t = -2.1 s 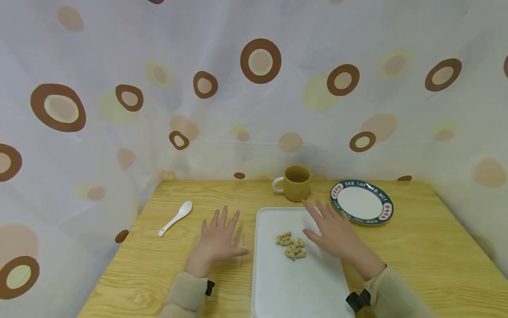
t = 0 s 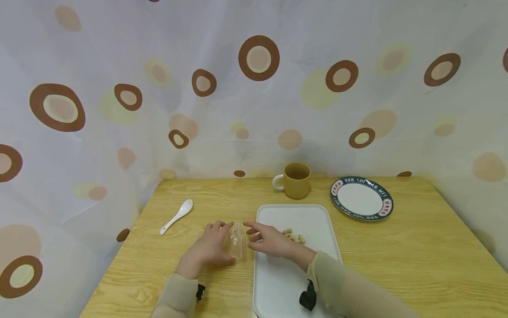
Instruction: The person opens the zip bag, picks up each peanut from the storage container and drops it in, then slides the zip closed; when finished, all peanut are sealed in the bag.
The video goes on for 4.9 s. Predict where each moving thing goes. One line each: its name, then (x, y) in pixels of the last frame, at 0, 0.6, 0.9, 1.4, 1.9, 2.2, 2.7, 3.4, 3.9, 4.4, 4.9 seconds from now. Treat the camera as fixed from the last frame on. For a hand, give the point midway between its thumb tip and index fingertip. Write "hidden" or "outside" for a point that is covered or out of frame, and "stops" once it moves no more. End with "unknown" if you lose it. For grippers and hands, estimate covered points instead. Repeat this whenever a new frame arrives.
clear plastic zip bag: (236, 241) (242, 237) (245, 237) (250, 235) (254, 239) stops
left hand: (242, 237) (250, 232) (253, 232) (257, 226) (267, 233) (266, 232) (262, 231) (253, 225) (262, 228) (262, 231) (264, 223)
right hand: (252, 231) (257, 226) (259, 228) (264, 228) (267, 226) (267, 226) (269, 227) (277, 223) (274, 232) stops

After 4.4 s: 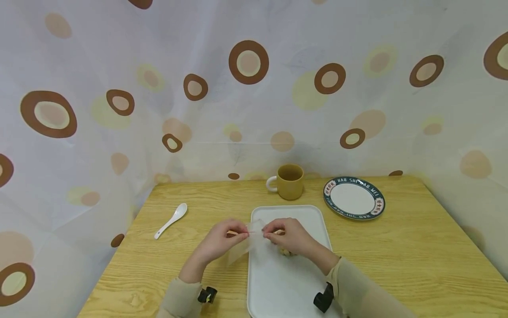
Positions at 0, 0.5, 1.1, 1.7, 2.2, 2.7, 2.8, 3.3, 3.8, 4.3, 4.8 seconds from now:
peanut in shell: (295, 239) (295, 239) (295, 239) (295, 239) (295, 239) (295, 239) (295, 239) (295, 239) (294, 235) (280, 221) (264, 220)
left hand: (255, 232) (257, 224) (256, 225) (261, 223) (260, 225) (257, 223) (257, 223) (257, 228) stops
right hand: (269, 232) (270, 234) (270, 233) (269, 231) (274, 223) (296, 223) (297, 225) (299, 235) (298, 233) (286, 219) (270, 219)

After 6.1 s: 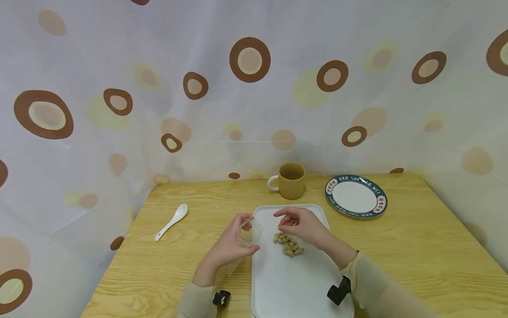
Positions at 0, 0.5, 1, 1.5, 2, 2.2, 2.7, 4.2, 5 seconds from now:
peanut in shell: (293, 242) (293, 242) (293, 240) (291, 238) (284, 226) (280, 220) (261, 223) hidden hidden
right hand: (282, 220) (294, 234) (295, 237) (295, 235) (290, 223) (285, 219) (268, 221) (299, 231) (305, 244)

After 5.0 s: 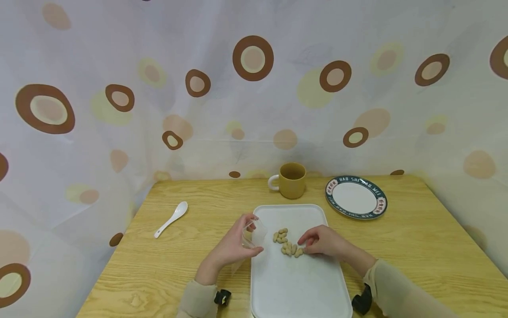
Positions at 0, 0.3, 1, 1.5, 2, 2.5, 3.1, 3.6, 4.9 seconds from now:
peanut in shell: (299, 253) (298, 253) (298, 244) (291, 227) (272, 222) (259, 224) hidden hidden hidden
right hand: (305, 244) (305, 247) (306, 240) (300, 224) (281, 219) (271, 221) (288, 223) (294, 232) (297, 234)

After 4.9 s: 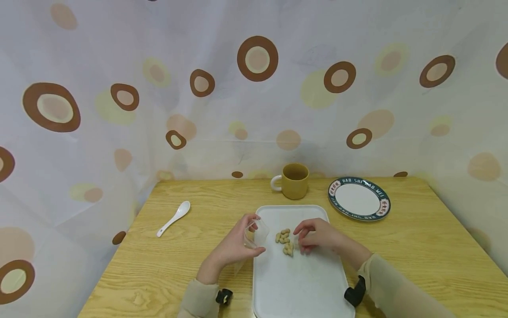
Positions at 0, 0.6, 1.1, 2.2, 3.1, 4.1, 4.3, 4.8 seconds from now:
peanut in shell: (297, 244) (291, 232) (281, 224) (260, 229) hidden hidden hidden hidden
right hand: (299, 234) (295, 224) (286, 220) (268, 223) (285, 224) (291, 238) stops

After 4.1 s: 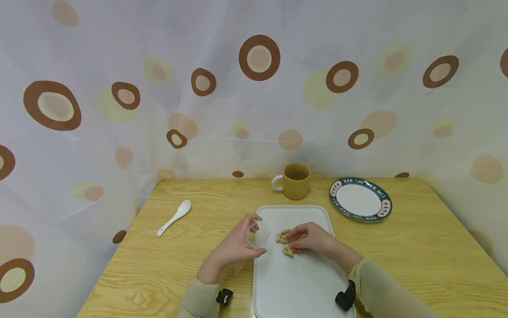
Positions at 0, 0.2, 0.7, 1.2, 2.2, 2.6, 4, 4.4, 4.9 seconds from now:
peanut in shell: (291, 250) (291, 250) (290, 250) (291, 249) (288, 241) (284, 230) hidden hidden hidden
right hand: (292, 238) (292, 239) (293, 241) (294, 241) (293, 232) (290, 223) (279, 219) (289, 221) (292, 231)

